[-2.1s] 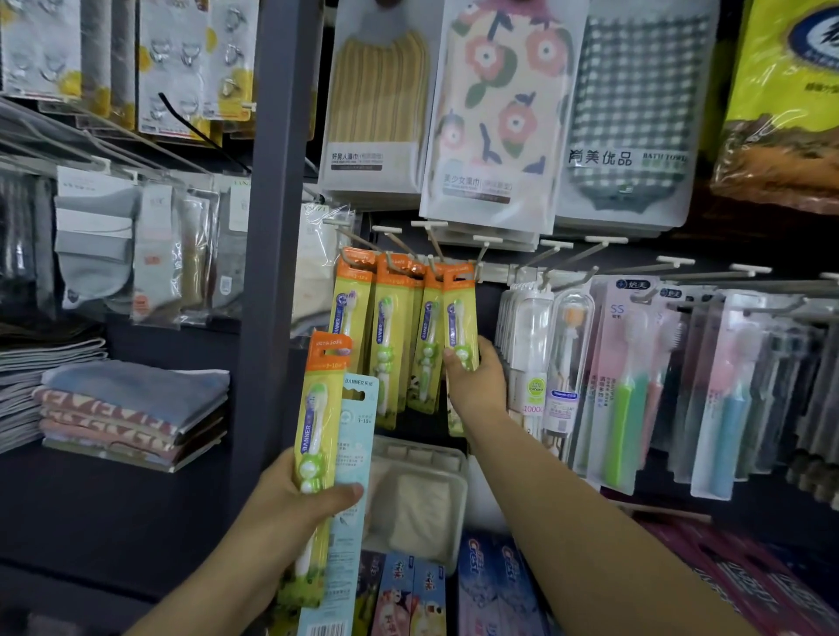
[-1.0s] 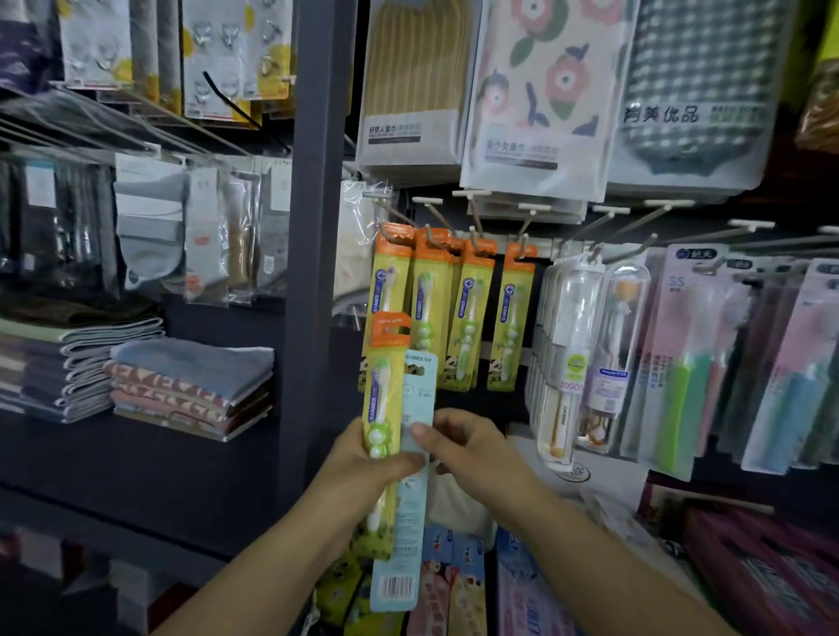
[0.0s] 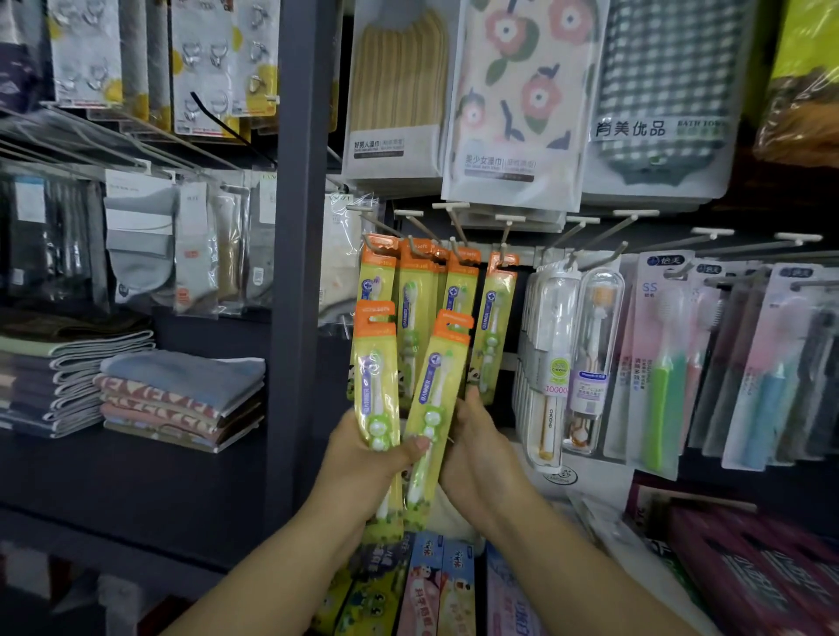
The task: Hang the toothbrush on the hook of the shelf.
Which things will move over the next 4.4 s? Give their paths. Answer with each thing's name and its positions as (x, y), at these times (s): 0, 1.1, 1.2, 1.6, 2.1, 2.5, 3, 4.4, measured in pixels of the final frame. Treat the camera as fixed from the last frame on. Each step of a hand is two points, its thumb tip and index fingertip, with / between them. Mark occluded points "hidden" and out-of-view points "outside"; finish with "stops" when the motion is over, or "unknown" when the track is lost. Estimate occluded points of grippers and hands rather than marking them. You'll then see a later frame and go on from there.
yellow children's toothbrush pack: (433, 413) (495, 326) (491, 318) (491, 318) (491, 318) hidden hidden hidden
yellow children's toothbrush pack: (378, 425) (359, 433) (361, 435) (386, 420) (469, 367) (491, 341) (486, 328) hidden
yellow children's toothbrush pack: hidden hidden hidden hidden (375, 424) (374, 416) (390, 418) (488, 334)
left hand: (429, 440)/(411, 411) (399, 453)/(384, 431) (402, 457)/(388, 430) (416, 467)/(420, 419) (400, 439)/(397, 432) (392, 421)/(397, 416) (409, 422)/(416, 404) (353, 535)/(358, 541)
right hand: (454, 384)/(418, 390) (485, 358)/(490, 375) (460, 394)/(469, 409) (379, 424)/(390, 423) (470, 354)/(470, 352) (500, 321)/(500, 320) (415, 401)/(408, 406) (454, 506)/(445, 504)

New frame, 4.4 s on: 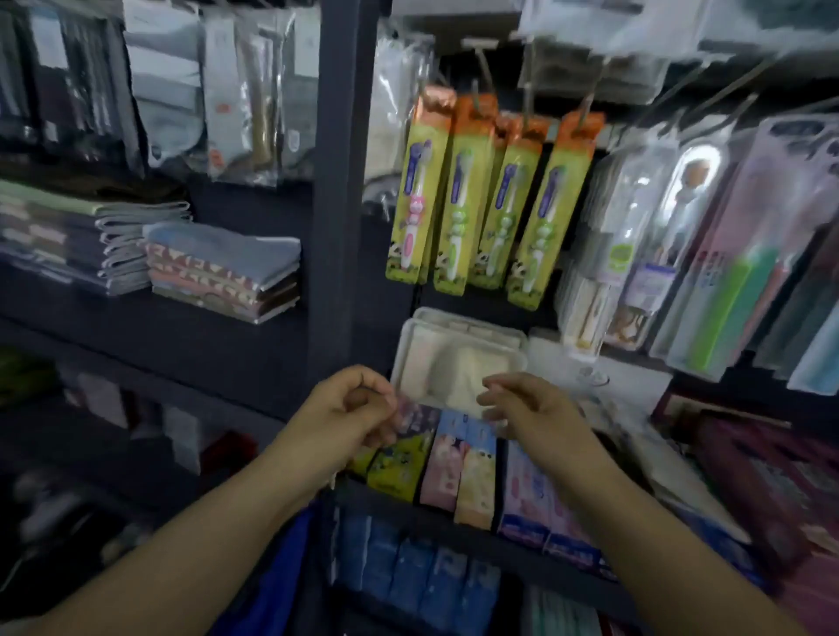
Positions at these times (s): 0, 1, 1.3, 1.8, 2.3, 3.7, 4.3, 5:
left hand: (388, 400)/(394, 404) outside outside outside outside outside outside outside
right hand: (488, 386)/(479, 384) outside outside outside outside outside outside outside

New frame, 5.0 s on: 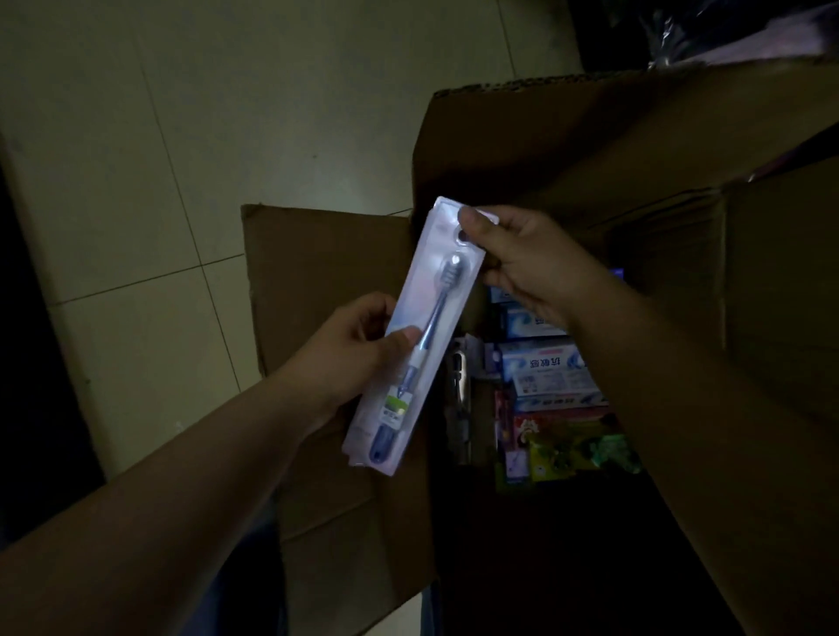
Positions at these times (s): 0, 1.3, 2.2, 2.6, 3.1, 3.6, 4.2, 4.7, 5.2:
blue toothbrush in lilac pack: (417, 337) (380, 320) (383, 318) (384, 325) (383, 348) hidden hidden hidden hidden
purple toothbrush in lilac pack: hidden hidden (443, 402) (456, 418) (518, 412) hidden hidden hidden hidden
toothbrush in clear case: (459, 400) (459, 400) (472, 411) (487, 431) (594, 447) hidden hidden hidden hidden
left hand: (419, 324)/(422, 323) (373, 324)/(386, 312) (374, 321)/(385, 311) (377, 322)/(386, 313) (376, 343)/(384, 334) unknown
right hand: (459, 215)/(446, 221) (458, 337)/(460, 334) (451, 359)/(450, 355) (473, 381)/(465, 377) (590, 345)/(573, 332) unknown

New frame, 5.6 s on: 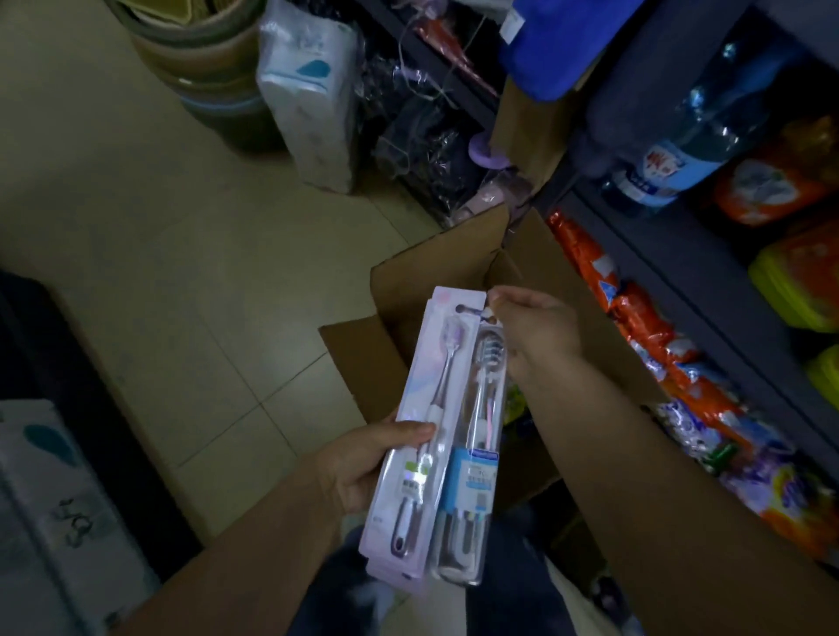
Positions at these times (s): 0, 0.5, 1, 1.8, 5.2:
purple toothbrush in lilac pack: (425, 433) (419, 407) (410, 363) (426, 354) hidden
toothbrush in clear case: (473, 452) (443, 440) (424, 377) (438, 372) hidden
left hand: (434, 462)/(462, 435) (429, 431)/(458, 424) (417, 384)/(423, 366) (435, 367)/(438, 343) unknown
right hand: (483, 295)/(484, 292) (456, 320)/(447, 311) (470, 378)/(464, 378) (458, 328)/(451, 331) unknown

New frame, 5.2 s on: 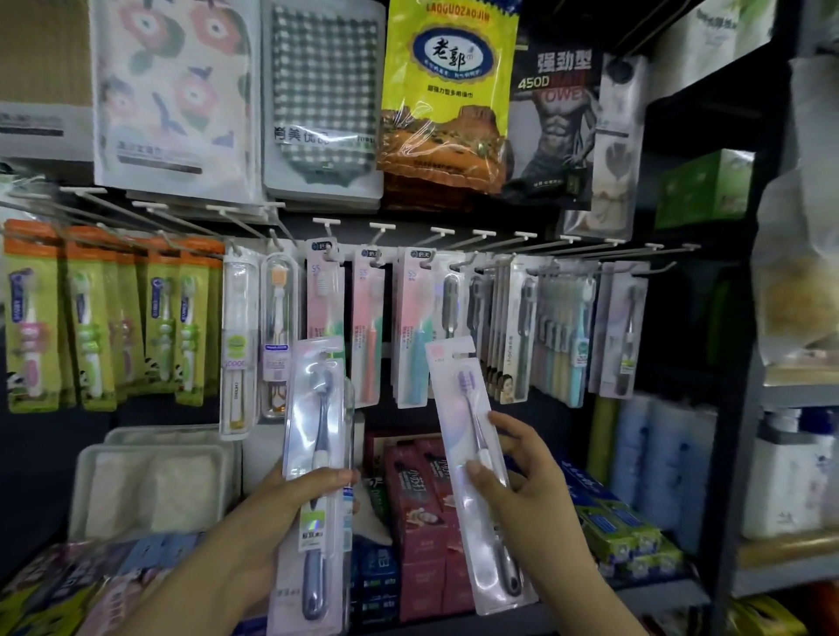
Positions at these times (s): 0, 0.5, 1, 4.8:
blue toothbrush in lilac pack: (316, 485) (340, 479) (360, 479) (629, 461)
purple toothbrush in lilac pack: (480, 472) (531, 461) (538, 425) (697, 385)
toothbrush in clear case: (349, 498) (372, 492) (393, 496) hidden
left hand: (374, 493)/(356, 453) (378, 467)/(374, 459) (398, 464)/(394, 458) (714, 472)/(610, 454)
right hand: (466, 459)/(484, 414) (516, 450)/(526, 433) (531, 454)/(535, 410) (673, 383)/(659, 355)

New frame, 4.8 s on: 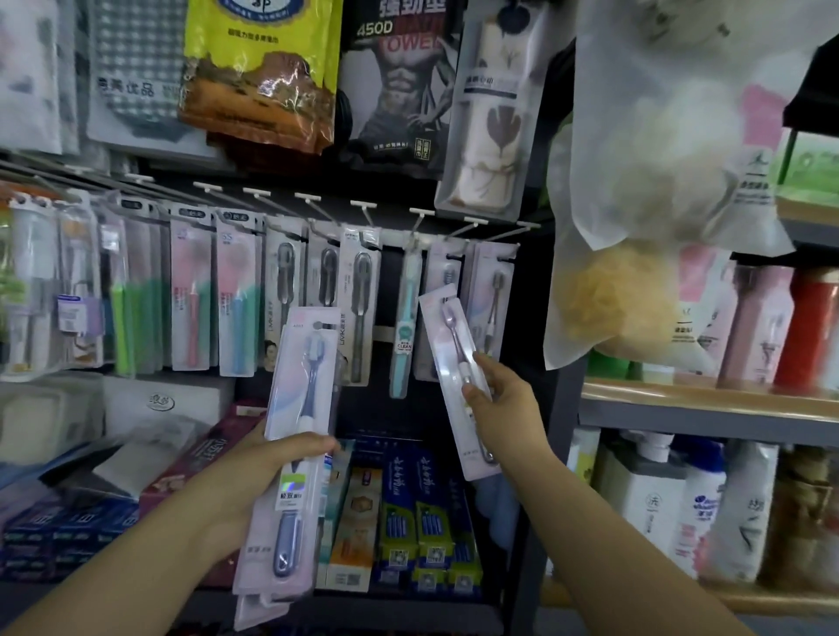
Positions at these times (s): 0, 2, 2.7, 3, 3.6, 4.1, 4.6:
blue toothbrush in lilac pack: (296, 452) hidden hidden hidden (228, 423) (269, 414) (377, 389)
purple toothbrush in lilac pack: (461, 383) hidden hidden hidden (421, 310) stops
toothbrush in clear case: hidden hidden hidden hidden hidden (239, 363) (316, 423)

